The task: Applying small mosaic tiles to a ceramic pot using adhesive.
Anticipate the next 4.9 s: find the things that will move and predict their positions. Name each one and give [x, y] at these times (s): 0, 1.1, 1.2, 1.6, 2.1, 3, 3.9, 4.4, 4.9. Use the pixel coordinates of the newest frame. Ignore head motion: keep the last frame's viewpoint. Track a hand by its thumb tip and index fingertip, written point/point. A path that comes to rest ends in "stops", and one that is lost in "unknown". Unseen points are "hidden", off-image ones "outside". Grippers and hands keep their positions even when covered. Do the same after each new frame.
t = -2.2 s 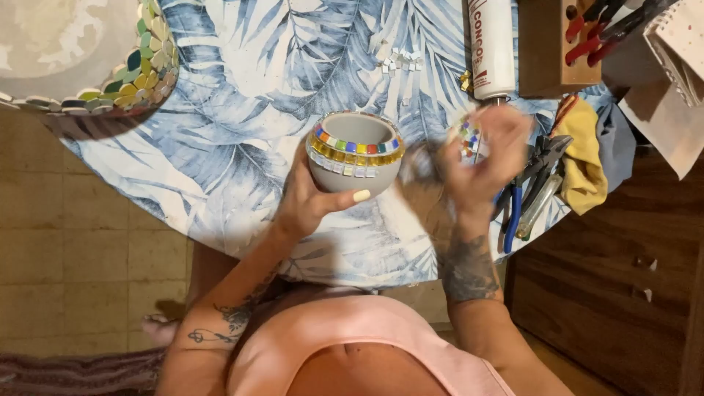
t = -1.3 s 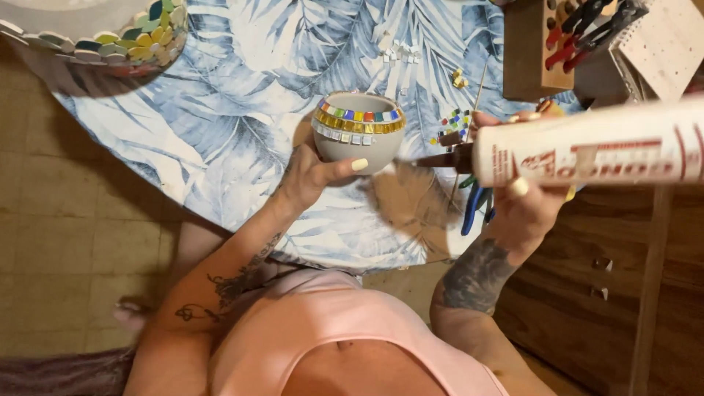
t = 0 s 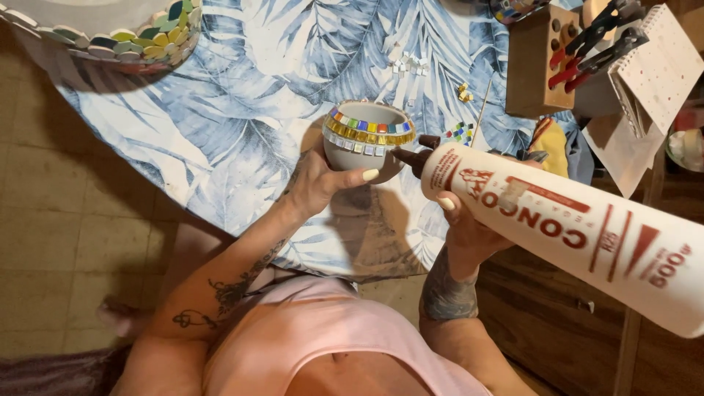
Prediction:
white Congo adhesive bottle: [559, 222] [568, 207] [570, 206] [596, 168] [491, 67] [500, 68] stops
small square silver mirror tile: hidden hidden hidden hidden hidden hidden [411, 79] [398, 154] [396, 151]
left hand: [379, 178]/[360, 130] [389, 170]/[372, 117] [389, 171]/[373, 119] [388, 166]/[380, 114] [380, 169]/[366, 108] [373, 170]/[363, 110] [376, 167]/[372, 122] [389, 167]/[375, 116] [388, 169]/[374, 117]
right hand: [438, 177]/[513, 131] [451, 156]/[531, 133] [451, 169]/[532, 151] [470, 155]/[556, 138] [464, 94]/[497, 99] [409, 86]/[415, 75] [415, 78]/[420, 77] [400, 151]/[408, 151] [399, 148]/[405, 149]

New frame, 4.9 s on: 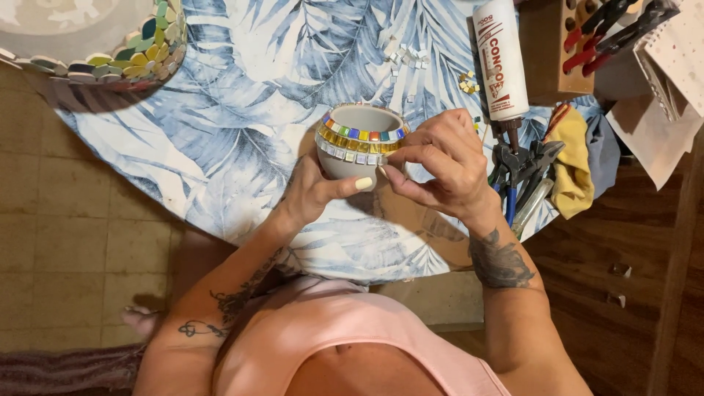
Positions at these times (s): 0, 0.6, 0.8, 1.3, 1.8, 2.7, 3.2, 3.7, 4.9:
right hand: [386, 157]/[393, 157] [390, 157]/[396, 163] [392, 160]/[395, 164] [392, 159]/[396, 163] [391, 160]/[396, 164] [389, 159]/[395, 162] [391, 160]/[395, 161] [397, 162]/[394, 162] [387, 166]/[406, 170]

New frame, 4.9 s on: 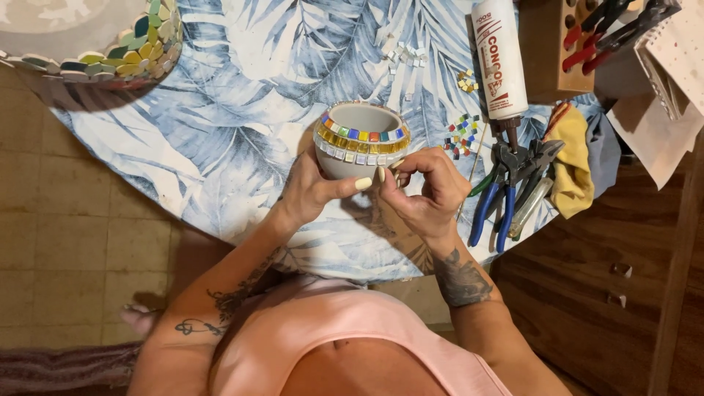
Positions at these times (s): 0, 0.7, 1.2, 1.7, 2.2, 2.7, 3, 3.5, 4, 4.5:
right hand: [382, 165]/[401, 169] [382, 164]/[394, 163] [381, 164]/[395, 163] [385, 177]/[376, 182] [384, 178]/[378, 177] [385, 177]/[375, 175] [388, 178]/[380, 176] [403, 171]/[400, 165] [396, 175]/[393, 170] [393, 175]/[390, 167]

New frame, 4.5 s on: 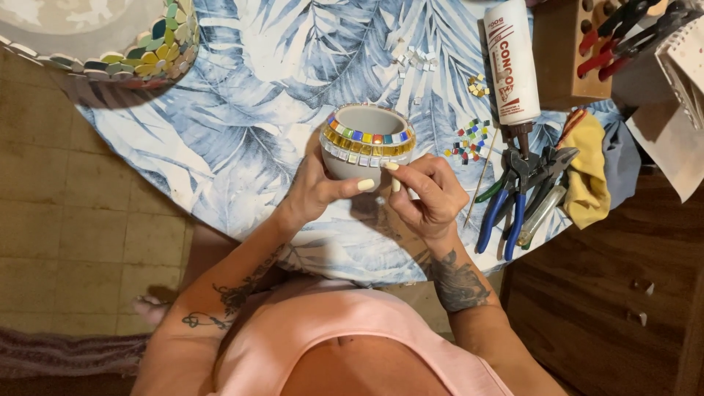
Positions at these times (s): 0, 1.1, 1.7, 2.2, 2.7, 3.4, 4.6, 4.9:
small square silver mirror tile: [385, 162] [386, 162] [375, 159] stops
small square silver mirror tile: hidden hidden hidden hidden hidden [412, 64] [393, 165] [383, 163]
left hand: [379, 187]/[362, 110] [378, 186]/[365, 112] [366, 179]/[364, 122] [363, 185]/[366, 124] [362, 181]/[366, 123] [361, 182]/[368, 122] [369, 185]/[372, 136] [374, 183]/[371, 132]
right hand: [394, 176]/[391, 168] [388, 169]/[396, 163] [431, 165]/[448, 144] [436, 94]/[432, 85] [398, 79]/[414, 78] [415, 68]/[419, 73] [394, 167]/[401, 158] [385, 166]/[392, 156]

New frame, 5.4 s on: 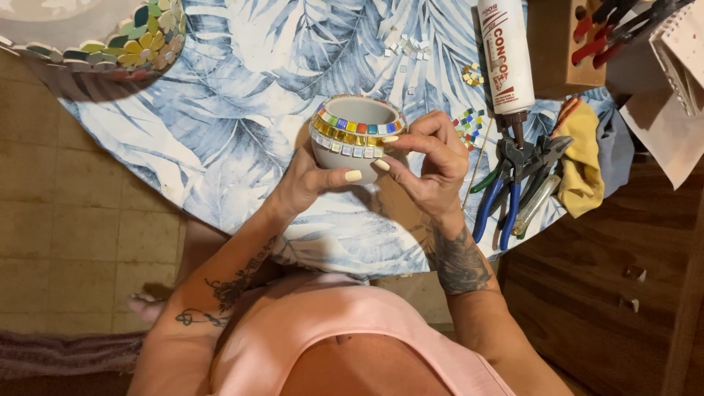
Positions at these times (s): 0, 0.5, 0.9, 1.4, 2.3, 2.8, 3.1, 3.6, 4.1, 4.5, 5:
left hand: [367, 171]/[366, 113] [373, 171]/[369, 116] [371, 171]/[366, 113] [371, 173]/[368, 115] [371, 176]/[368, 119] [373, 176]/[373, 117] [372, 174]/[370, 117] [372, 176]/[373, 116] [374, 179]/[374, 113] [374, 181]/[369, 112] [377, 185]/[370, 112]
right hand: [381, 156]/[391, 140] [388, 162]/[383, 161] [387, 166]/[384, 160] [390, 166]/[387, 160] [386, 158]/[391, 155] [386, 159]/[391, 156] [386, 159]/[391, 156] [386, 160]/[392, 157] [406, 179]/[400, 175] [404, 173]/[396, 168] [398, 169]/[402, 158]

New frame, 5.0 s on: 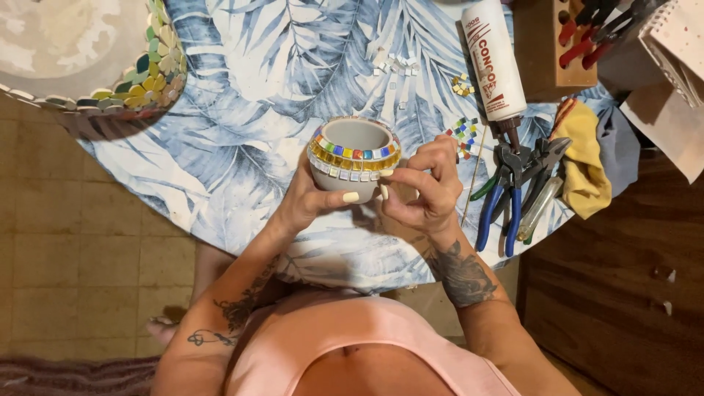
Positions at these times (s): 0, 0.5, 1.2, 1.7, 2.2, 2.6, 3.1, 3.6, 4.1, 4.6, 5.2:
small square silver mirror tile: [365, 176] [366, 176] [366, 176] [367, 176] [366, 177] [366, 177] [366, 178] [365, 177] [380, 175] [377, 184] [376, 180]
left hand: [364, 201]/[356, 132] [361, 200]/[354, 130] [362, 199]/[354, 130] [362, 198]/[355, 131] [364, 197]/[354, 130] [364, 199]/[354, 130] [362, 200]/[352, 132] [364, 198]/[353, 132] [376, 201]/[342, 138] [375, 209]/[353, 139] [368, 202]/[359, 141]
right hand: [384, 184]/[387, 174] [378, 181]/[387, 173] [377, 181]/[385, 174] [372, 183]/[383, 175] [376, 182]/[384, 177] [376, 181]/[385, 176] [385, 185]/[383, 186] [381, 187]/[381, 185] [436, 145]/[438, 141] [381, 189]/[396, 179] [379, 186]/[392, 181]

